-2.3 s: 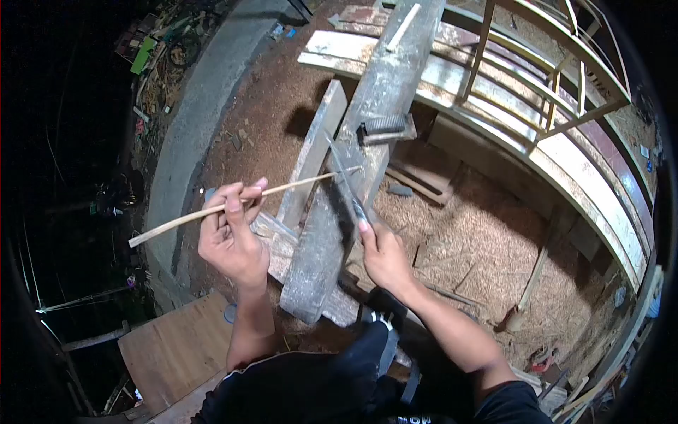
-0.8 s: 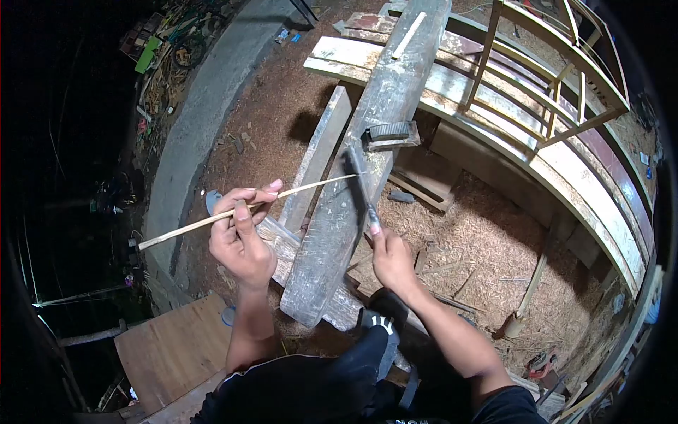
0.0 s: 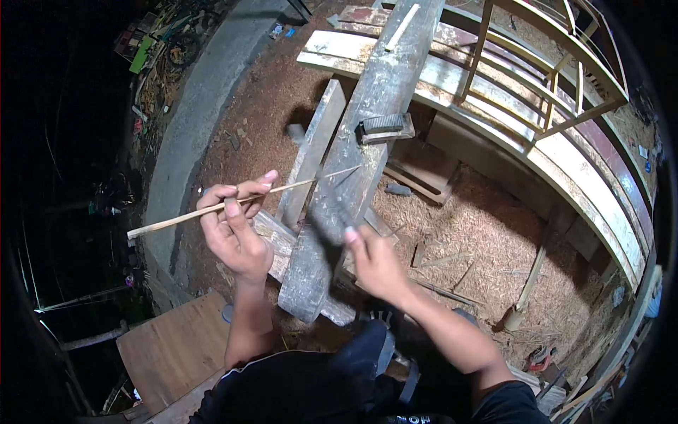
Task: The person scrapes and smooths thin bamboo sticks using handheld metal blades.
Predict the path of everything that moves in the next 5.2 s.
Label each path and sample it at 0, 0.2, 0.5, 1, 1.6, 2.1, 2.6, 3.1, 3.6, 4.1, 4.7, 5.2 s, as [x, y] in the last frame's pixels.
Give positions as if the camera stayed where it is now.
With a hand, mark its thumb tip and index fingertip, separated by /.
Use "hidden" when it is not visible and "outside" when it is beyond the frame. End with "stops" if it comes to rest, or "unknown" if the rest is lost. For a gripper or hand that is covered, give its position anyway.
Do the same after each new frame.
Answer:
metal cleaver with dark handle: [329, 197] [358, 187] [327, 197] [363, 180] [310, 193] [363, 182] [314, 185] [325, 186] [356, 183] [304, 188] [356, 183] [368, 192]
left hand: [233, 202]/[232, 186] [227, 199]/[225, 181] [226, 199]/[213, 175] [227, 201]/[209, 175] [234, 195]/[221, 189] [234, 194]/[225, 194] [242, 193]/[227, 193] [239, 185]/[224, 189] [233, 183]/[220, 192] [239, 183]/[226, 197] [244, 186]/[231, 198] [237, 187]/[236, 177]
right hand: [348, 234]/[353, 243] [369, 221]/[370, 237] [350, 233]/[355, 241] [378, 214]/[382, 227] [341, 237]/[347, 244] [370, 213]/[377, 220] [339, 232]/[349, 242] [351, 228]/[355, 235] [365, 218]/[366, 228] [332, 238]/[338, 243] [364, 217]/[366, 228] [377, 225]/[381, 236]

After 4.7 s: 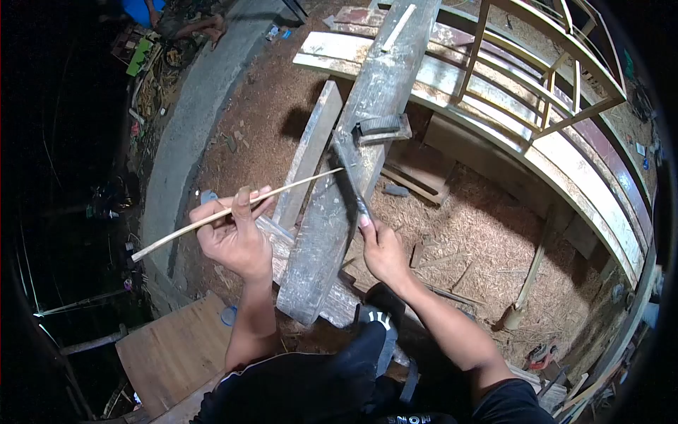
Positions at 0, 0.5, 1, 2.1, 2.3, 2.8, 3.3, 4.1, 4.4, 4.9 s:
thin bamboo stick: [240, 206] [242, 203] [331, 185] [388, 184] [394, 208] [438, 235] [451, 242] [449, 252] [455, 250] [446, 268]
metal cleaver with dark handle: [353, 184] [365, 194] [534, 117] [560, 160] [560, 161] [590, 169] [498, 208] [440, 274] [442, 271] [459, 248]
left hand: [241, 189]/[228, 202] [233, 190]/[232, 180] [255, 174]/[270, 165] [283, 202]/[215, 191] [374, 218]/[374, 200] [423, 242]/[430, 232] [439, 254]/[447, 241] [429, 278]/[441, 246] [427, 279]/[434, 287] [443, 285]/[456, 254]
right hand: [361, 219]/[364, 230] [374, 227]/[379, 238] [522, 200]/[517, 192] [521, 227]/[521, 221] [518, 233]/[520, 227] [594, 220]/[560, 188] [508, 272]/[515, 229] [465, 303]/[457, 277] [465, 303]/[463, 275] [482, 290]/[485, 259]

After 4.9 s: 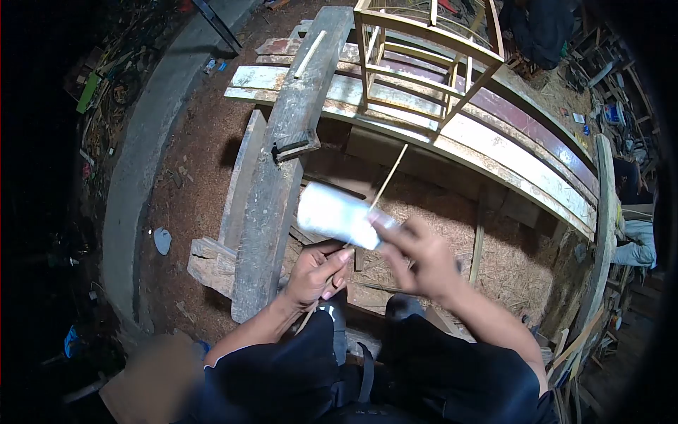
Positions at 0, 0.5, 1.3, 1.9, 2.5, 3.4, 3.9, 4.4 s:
metal cleaver with dark handle: [350, 219] [356, 214] [345, 229] [348, 221] [372, 190] [343, 228] [357, 205] [371, 189]
left hand: [347, 255]/[359, 230] [345, 258]/[357, 244] [338, 255]/[350, 254] [339, 251]/[355, 240] [342, 255]/[356, 249] [338, 253]/[352, 257] [336, 251]/[353, 252] [342, 250]/[357, 249]
right hand: [383, 253]/[374, 224] [388, 247]/[380, 214] [380, 256]/[370, 223] [382, 248]/[374, 215] [394, 226]/[392, 190] [377, 259]/[367, 228] [386, 243]/[381, 209] [396, 224]/[394, 190]

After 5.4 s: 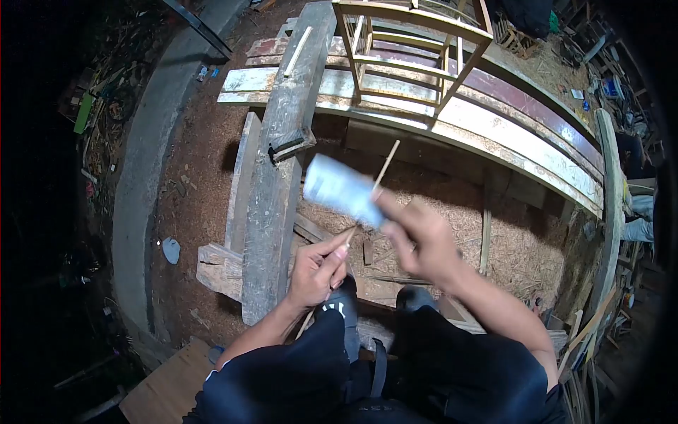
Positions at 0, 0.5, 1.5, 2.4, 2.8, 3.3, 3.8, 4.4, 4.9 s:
thin bamboo stick: [351, 235] [348, 231] [365, 242] [351, 251] [351, 250] [355, 257] [362, 243] [360, 244] [356, 257]
metal cleaver with dark handle: [354, 197] [355, 198] [447, 154] [352, 224] [443, 145] [440, 158] [345, 253] [344, 254] [360, 220]
left hand: [343, 249]/[358, 244] [343, 248]/[352, 228] [356, 262]/[363, 239] [349, 249]/[364, 234] [349, 255]/[362, 231] [359, 261]/[366, 239] [351, 268]/[362, 260] [355, 258]/[364, 241] [358, 267]/[369, 237]
right hand: [388, 228]/[378, 196] [392, 230]/[381, 199] [425, 163]/[421, 166] [390, 244]/[378, 217] [449, 176]/[450, 146] [452, 191]/[442, 161] [377, 276]/[361, 248] [376, 279]/[362, 249] [388, 254]/[379, 218]

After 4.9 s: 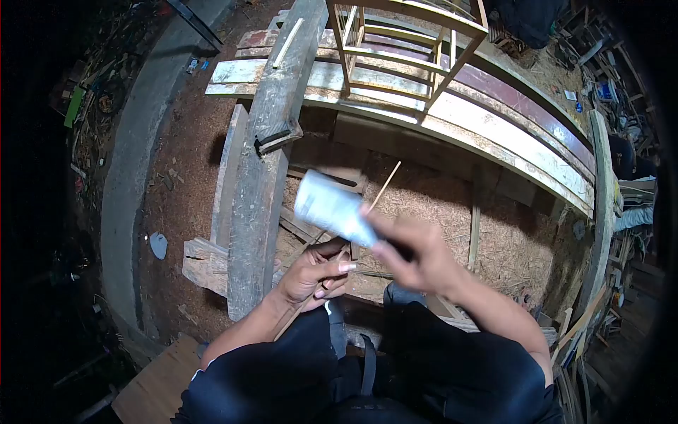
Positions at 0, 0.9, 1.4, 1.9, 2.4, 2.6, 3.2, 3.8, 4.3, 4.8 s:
metal cleaver with dark handle: [345, 214] [336, 245] [352, 209] [365, 188] [359, 193] [338, 233] [352, 207] [356, 200] [346, 218] [347, 218]
left hand: [343, 263]/[356, 232] [342, 260]/[356, 238] [340, 258]/[350, 235] [347, 260]/[356, 241] [346, 251]/[357, 231] [339, 255]/[350, 249] [342, 250]/[357, 230] [342, 246]/[350, 241] [340, 244]/[348, 245] [338, 249]/[351, 232]
right hand: [375, 250]/[366, 212] [373, 263]/[359, 226] [384, 241]/[374, 207] [386, 224]/[383, 187] [384, 233]/[377, 193] [372, 260]/[357, 225] [381, 235]/[371, 201] [377, 236]/[372, 198] [374, 250]/[364, 212] [379, 250]/[367, 214]

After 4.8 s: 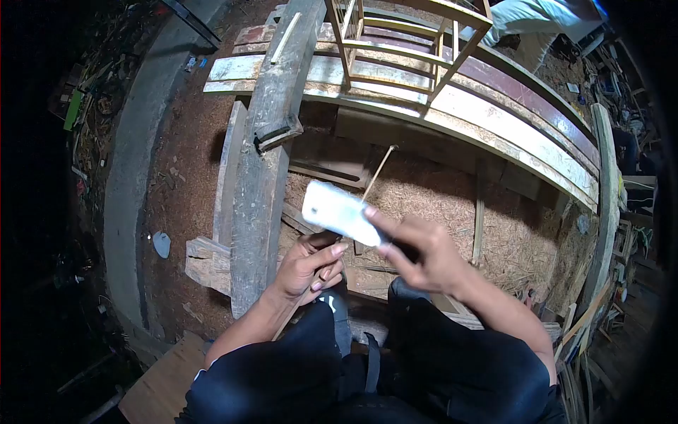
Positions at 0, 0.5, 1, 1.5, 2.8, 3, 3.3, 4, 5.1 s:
thin bamboo stick: [337, 244] [337, 246] [357, 256] [355, 260] [349, 263] [345, 259] [348, 260] [346, 261] [342, 258]
metal cleaver with dark handle: [350, 217] [364, 195] [441, 166] [441, 176] [354, 236] [359, 223] [350, 239] [353, 234] [364, 207]
left hand: [340, 250]/[354, 231] [339, 251]/[352, 222] [357, 259]/[372, 236] [373, 239]/[386, 216] [352, 255]/[369, 250] [353, 253]/[366, 254] [352, 254]/[365, 253] [351, 253]/[365, 243] [352, 251]/[366, 237]
right hand: [382, 250]/[369, 214] [393, 233]/[383, 193] [422, 175]/[419, 181] [434, 178]/[416, 176] [386, 264]/[368, 230] [393, 252]/[380, 216] [382, 265]/[364, 233] [386, 256]/[373, 220] [389, 241]/[379, 202]

